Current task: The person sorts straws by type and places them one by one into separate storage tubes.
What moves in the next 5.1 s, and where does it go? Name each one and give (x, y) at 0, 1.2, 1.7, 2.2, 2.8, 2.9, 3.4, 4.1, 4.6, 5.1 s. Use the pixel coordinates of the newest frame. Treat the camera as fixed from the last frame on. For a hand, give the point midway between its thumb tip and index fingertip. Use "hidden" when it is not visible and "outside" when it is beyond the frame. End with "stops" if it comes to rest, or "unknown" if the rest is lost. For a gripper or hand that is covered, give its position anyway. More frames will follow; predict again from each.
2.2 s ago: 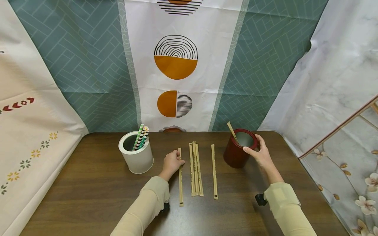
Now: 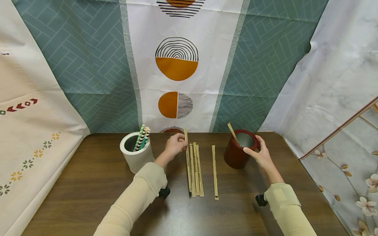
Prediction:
brown paper-wrapped straw: (188, 161) (208, 128) (217, 120) (222, 122) (228, 129) (229, 130) (234, 133) stops
left hand: (185, 141) (196, 115) (204, 110) (211, 113) (219, 120) (220, 121) (214, 124) (201, 138) (193, 146) (191, 149)

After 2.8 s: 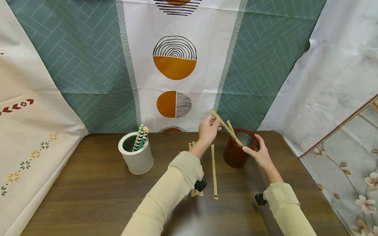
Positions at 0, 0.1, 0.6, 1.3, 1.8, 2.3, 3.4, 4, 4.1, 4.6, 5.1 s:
brown paper-wrapped straw: (193, 193) (193, 193) (193, 193) (193, 193) (193, 193) (192, 169) (190, 171) (187, 172) (187, 171) (188, 167) (191, 154)
left hand: (218, 120) (219, 121) (213, 124) (200, 137) (192, 146) (190, 149) (188, 156) (189, 157) (189, 157) (191, 151) (191, 139)

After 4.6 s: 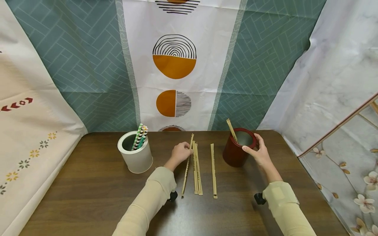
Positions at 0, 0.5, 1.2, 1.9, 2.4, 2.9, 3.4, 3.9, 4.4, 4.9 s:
brown paper-wrapped straw: (187, 167) (191, 154) (201, 135) (211, 122) (219, 122) (224, 126) (233, 131) stops
left hand: (190, 150) (191, 138) (195, 122) (203, 113) (211, 116) (218, 120) (222, 126) (216, 130) (206, 138) (198, 145)

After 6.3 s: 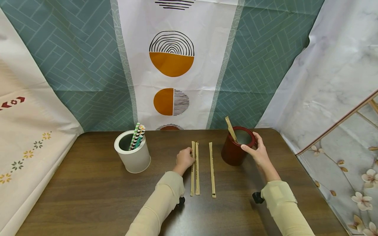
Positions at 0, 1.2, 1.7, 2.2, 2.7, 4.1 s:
brown paper-wrapped straw: (193, 168) (193, 164) (196, 154) (203, 146) (208, 134) (221, 122)
left hand: (191, 155) (190, 148) (191, 137) (193, 131) (196, 122) (213, 116)

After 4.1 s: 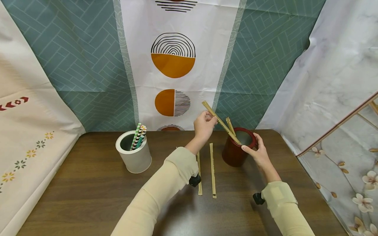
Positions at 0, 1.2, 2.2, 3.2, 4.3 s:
brown paper-wrapped straw: (222, 123) (232, 133) stops
left hand: (214, 117) (222, 131) (202, 146) (198, 156) (194, 155)

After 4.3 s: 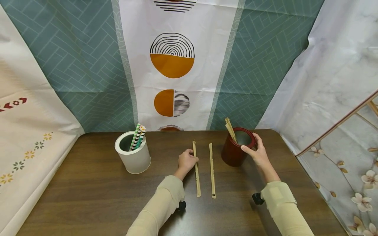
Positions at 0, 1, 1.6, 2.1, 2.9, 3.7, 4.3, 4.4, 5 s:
brown paper-wrapped straw: (197, 168) (194, 144) (196, 133) (202, 125) (215, 118) (224, 125) (227, 129) (227, 130) (231, 133)
left hand: (194, 155) (190, 135) (190, 123) (195, 116) (208, 113) (220, 122) (224, 130) (225, 131) (224, 136)

